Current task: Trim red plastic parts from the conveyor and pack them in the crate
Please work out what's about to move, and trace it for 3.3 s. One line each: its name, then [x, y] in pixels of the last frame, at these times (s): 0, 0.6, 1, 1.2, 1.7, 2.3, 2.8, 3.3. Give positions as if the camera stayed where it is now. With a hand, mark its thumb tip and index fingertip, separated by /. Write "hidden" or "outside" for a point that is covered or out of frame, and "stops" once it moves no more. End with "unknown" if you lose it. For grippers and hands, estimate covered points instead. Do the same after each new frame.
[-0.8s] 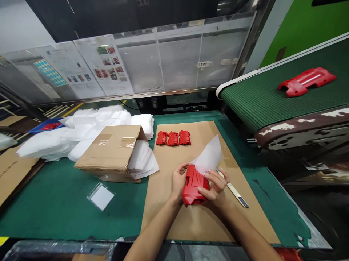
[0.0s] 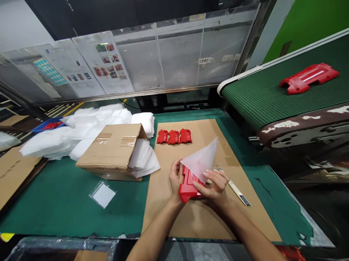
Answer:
red plastic housing: [192, 184] [193, 169] [193, 171] [193, 173] [190, 171] [192, 181] [116, 240] outside
white foam bag: [201, 159] [186, 177] [191, 181] [192, 183] [191, 182] [196, 189] [124, 246] outside
right hand: [199, 177]/[191, 183] [194, 179]/[195, 161] [204, 166]/[205, 164] [206, 168]/[209, 167] [206, 166]/[209, 165] [204, 174]/[203, 168] [198, 186]/[199, 184] [175, 211]/[184, 201]

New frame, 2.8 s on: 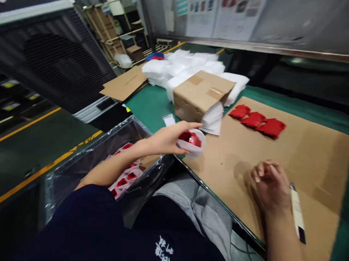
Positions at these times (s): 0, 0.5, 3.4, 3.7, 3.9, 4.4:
red plastic housing: [190, 140] [149, 157] hidden hidden hidden hidden
white foam bag: [193, 146] [149, 159] hidden hidden hidden hidden
red plastic shell: hidden hidden hidden outside [303, 142] [240, 153]
white-handled utility knife: [297, 212] hidden hidden [313, 161] [313, 152] [302, 154]
left hand: [186, 152]/[203, 127] [148, 161]/[148, 152] unknown
right hand: [269, 166]/[267, 166] [218, 164]/[226, 167] unknown

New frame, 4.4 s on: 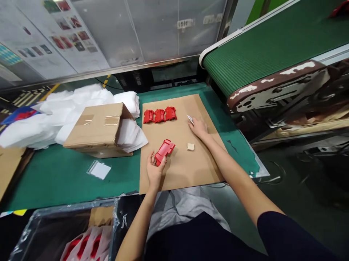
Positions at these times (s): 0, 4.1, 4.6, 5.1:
red plastic shell: [164, 152] [175, 207] [168, 206] [159, 203]
white-handled utility knife: [191, 120] [199, 204] [201, 202] [200, 209]
left hand: [165, 157]/[154, 151] [152, 228]/[161, 217] unknown
right hand: [190, 124]/[190, 121] [166, 238]/[178, 228] [164, 242]/[180, 226] [167, 233]/[180, 227]

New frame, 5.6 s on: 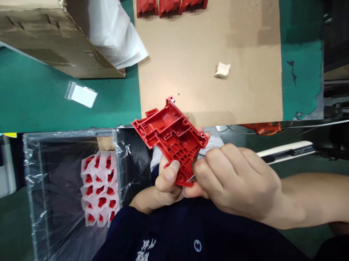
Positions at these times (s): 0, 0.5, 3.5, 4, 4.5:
red plastic shell: [172, 138] [172, 138] hidden hidden [165, 132]
white-handled utility knife: [267, 157] [276, 159] [288, 151] [289, 148] [264, 112]
left hand: [171, 163]/[171, 122] [172, 162]/[178, 129] unknown
right hand: [185, 178]/[201, 173] [188, 179]/[206, 175] [199, 164]/[210, 165] [194, 179]/[209, 164] unknown

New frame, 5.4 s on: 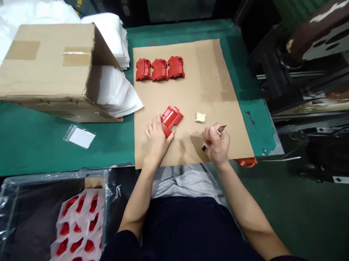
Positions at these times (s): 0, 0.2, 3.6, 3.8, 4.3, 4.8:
white-handled utility knife: [213, 138] [210, 133] hidden hidden [203, 82] [206, 86]

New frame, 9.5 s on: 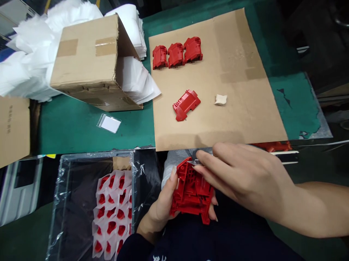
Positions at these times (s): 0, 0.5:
left hand: [172, 172]/[184, 166] [173, 170]/[191, 169]

